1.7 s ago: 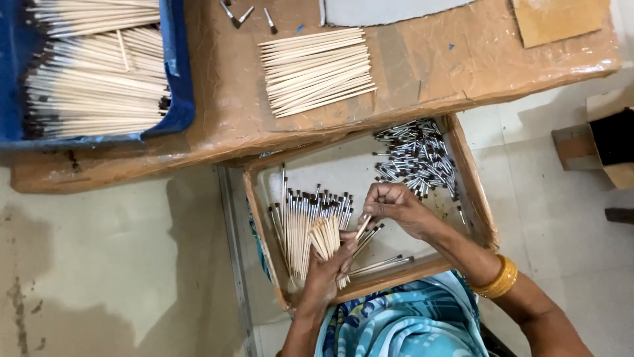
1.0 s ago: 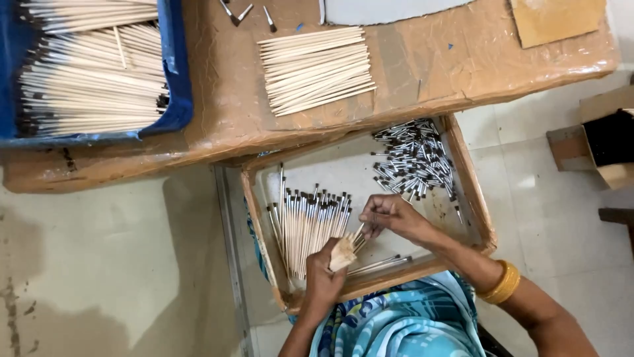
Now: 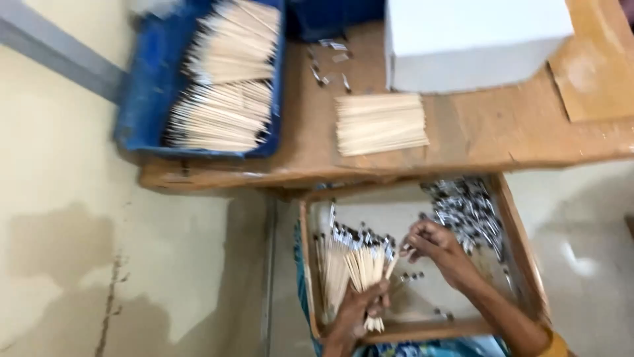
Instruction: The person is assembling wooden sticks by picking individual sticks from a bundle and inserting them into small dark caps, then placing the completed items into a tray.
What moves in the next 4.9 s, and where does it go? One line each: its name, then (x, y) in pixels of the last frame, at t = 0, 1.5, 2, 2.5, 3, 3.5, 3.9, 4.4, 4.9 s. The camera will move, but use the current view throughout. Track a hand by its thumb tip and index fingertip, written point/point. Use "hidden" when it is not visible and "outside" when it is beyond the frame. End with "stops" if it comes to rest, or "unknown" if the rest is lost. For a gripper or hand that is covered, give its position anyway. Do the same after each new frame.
bundle of wooden sticks: (368, 276) (391, 284) (352, 275) (366, 264) (373, 266) (386, 283) (360, 276) (366, 262) (392, 285)
dark-tipped metal cap: (405, 247) (414, 259) hidden hidden hidden hidden hidden hidden hidden
dark-tipped metal cap: hidden hidden hidden (426, 217) (416, 247) (408, 260) hidden hidden hidden
dark-tipped metal cap: hidden hidden hidden hidden hidden hidden hidden (409, 236) (409, 249)
left hand: (384, 282)/(384, 275) (395, 292)/(396, 278) (365, 282)/(367, 281) (386, 272)/(387, 262) (392, 274)/(395, 266) (388, 287)/(393, 271) (372, 284)/(373, 276) (386, 272)/(390, 262) (388, 285)/(391, 269)
right hand: (413, 239)/(411, 241) (418, 252)/(417, 257) (435, 214)/(429, 207) (428, 218)/(430, 215) (418, 242)/(418, 246) (411, 251)/(412, 256) (424, 211)/(420, 199) (415, 227)/(413, 230) (410, 242)/(411, 246)

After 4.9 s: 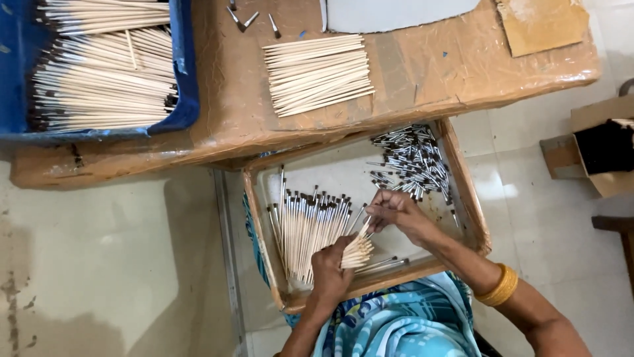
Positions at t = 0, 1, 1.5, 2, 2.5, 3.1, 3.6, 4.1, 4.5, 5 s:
bundle of wooden sticks: (356, 255) (324, 243) (331, 247) (322, 246) (324, 236) (352, 256) (326, 243) (333, 238) (335, 242) (339, 252)
wooden stick: hidden (359, 229) (346, 229) hidden hidden hidden hidden hidden hidden hidden
dark-tipped metal cap: hidden (369, 211) (352, 218) hidden hidden hidden hidden hidden hidden hidden
wooden stick: hidden hidden hidden hidden (359, 223) (363, 235) hidden hidden hidden hidden
dark-tipped metal cap: hidden hidden hidden hidden (371, 203) (372, 225) hidden hidden hidden hidden
dark-tipped metal cap: hidden hidden hidden hidden hidden hidden hidden (380, 198) (378, 213) hidden
left hand: (351, 256)/(354, 239) (349, 250)/(346, 235) (324, 259)/(324, 239) (327, 257)/(317, 232) (347, 241)/(351, 231) (348, 263)/(352, 244) (337, 247)/(341, 239) (351, 243)/(355, 234) (356, 246)/(361, 238) (333, 262)/(337, 241)
right hand: (372, 209)/(372, 213) (372, 204)/(369, 207) (354, 231)/(356, 222) (386, 182)/(382, 177) (379, 193)/(377, 196) (375, 217)/(374, 223) (398, 175)/(388, 167) (383, 191)/(380, 192) (381, 205)/(383, 207) (392, 185)/(385, 179)

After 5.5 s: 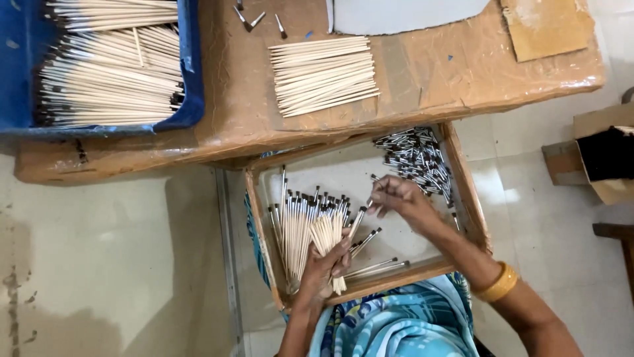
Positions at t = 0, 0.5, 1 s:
bundle of wooden sticks: (328, 238) (333, 239) (343, 254)
left hand: (347, 243)/(348, 231) (352, 245)/(355, 235) (335, 261)/(341, 237)
right hand: (376, 195)/(374, 197) (381, 201)/(381, 207) (378, 190)/(379, 184)

